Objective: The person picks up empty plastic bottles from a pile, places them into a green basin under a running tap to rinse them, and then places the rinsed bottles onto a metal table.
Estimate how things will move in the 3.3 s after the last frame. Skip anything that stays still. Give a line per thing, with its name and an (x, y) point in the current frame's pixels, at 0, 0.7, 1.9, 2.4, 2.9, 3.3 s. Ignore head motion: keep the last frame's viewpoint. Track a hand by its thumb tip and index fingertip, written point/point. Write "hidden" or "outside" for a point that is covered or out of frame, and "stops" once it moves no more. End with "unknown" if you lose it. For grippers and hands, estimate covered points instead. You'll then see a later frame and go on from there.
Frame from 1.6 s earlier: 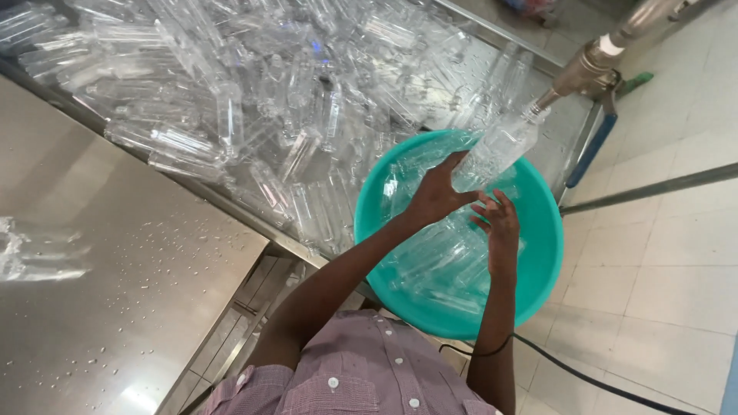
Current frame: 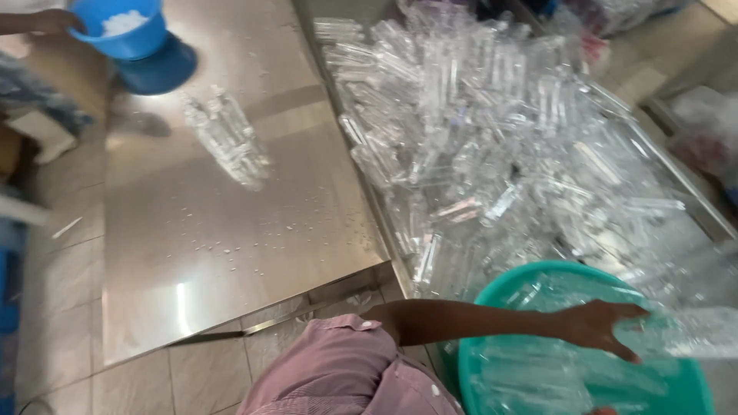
clear plastic bottle: (680, 334) (670, 317) (240, 179) (219, 133) (235, 114) hidden
clear plastic bottle: hidden (725, 395) hidden hidden (697, 354) (686, 333)
left hand: (637, 363)/(652, 311) (616, 345)/(628, 303) (277, 201)/(252, 189) (263, 158)/(214, 161) (275, 135)/(206, 147) (361, 206)/(333, 191)
right hand: (622, 407)/(596, 377) (673, 392)/outside unknown

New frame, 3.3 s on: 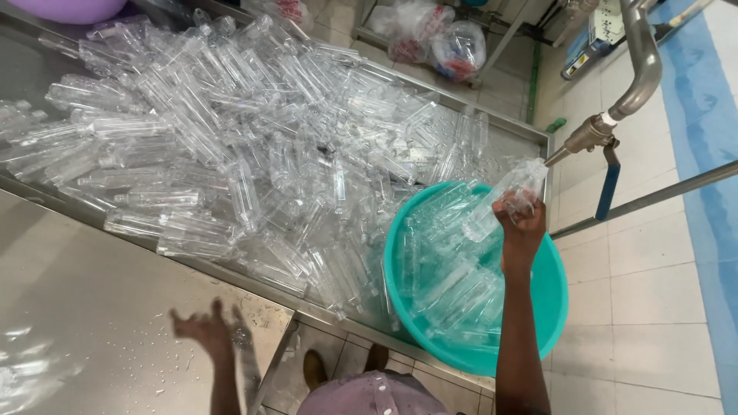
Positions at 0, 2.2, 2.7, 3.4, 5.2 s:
clear plastic bottle: (503, 202) (539, 188) (549, 184) (544, 186) outside
left hand: (217, 299)/(171, 312) (516, 222)/(488, 177) (513, 219)/(484, 181) (493, 225)/(472, 188) (64, 297)/outside

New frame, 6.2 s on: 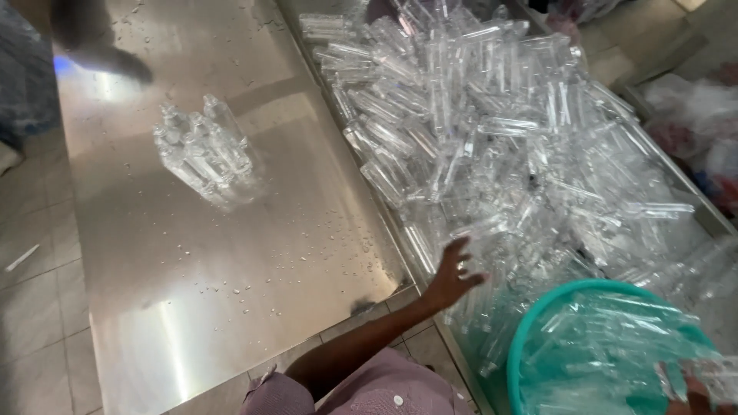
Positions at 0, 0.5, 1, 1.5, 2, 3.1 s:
clear plastic bottle: (703, 379) outside outside outside outside (621, 295)
clear plastic bottle: hidden hidden hidden outside outside (730, 360)
left hand: (488, 279)/(466, 236) (672, 382)/(662, 322) (682, 387)/(669, 340) (690, 390)/(676, 345) (678, 377)/(668, 332) (550, 311)/(547, 282)
right hand: (686, 364)/outside (625, 364)/(697, 363) outside/(582, 381) outside outside (698, 382)/(712, 374)

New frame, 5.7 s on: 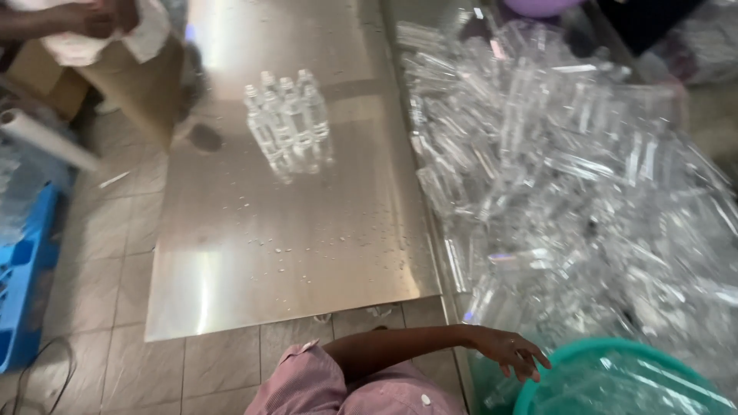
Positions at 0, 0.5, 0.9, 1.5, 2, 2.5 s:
left hand: (535, 367)/(553, 364) outside outside outside outside outside

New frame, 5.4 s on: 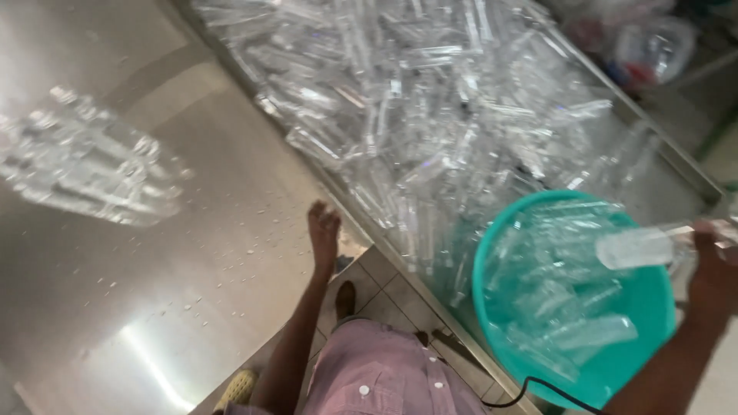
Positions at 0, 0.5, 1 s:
clear plastic bottle: (649, 246) (703, 252) (689, 237)
left hand: (336, 215)/(322, 201) (670, 292)/(647, 231) (674, 288)/(640, 229)
right hand: (700, 226)/(705, 240) (714, 241)/outside outside

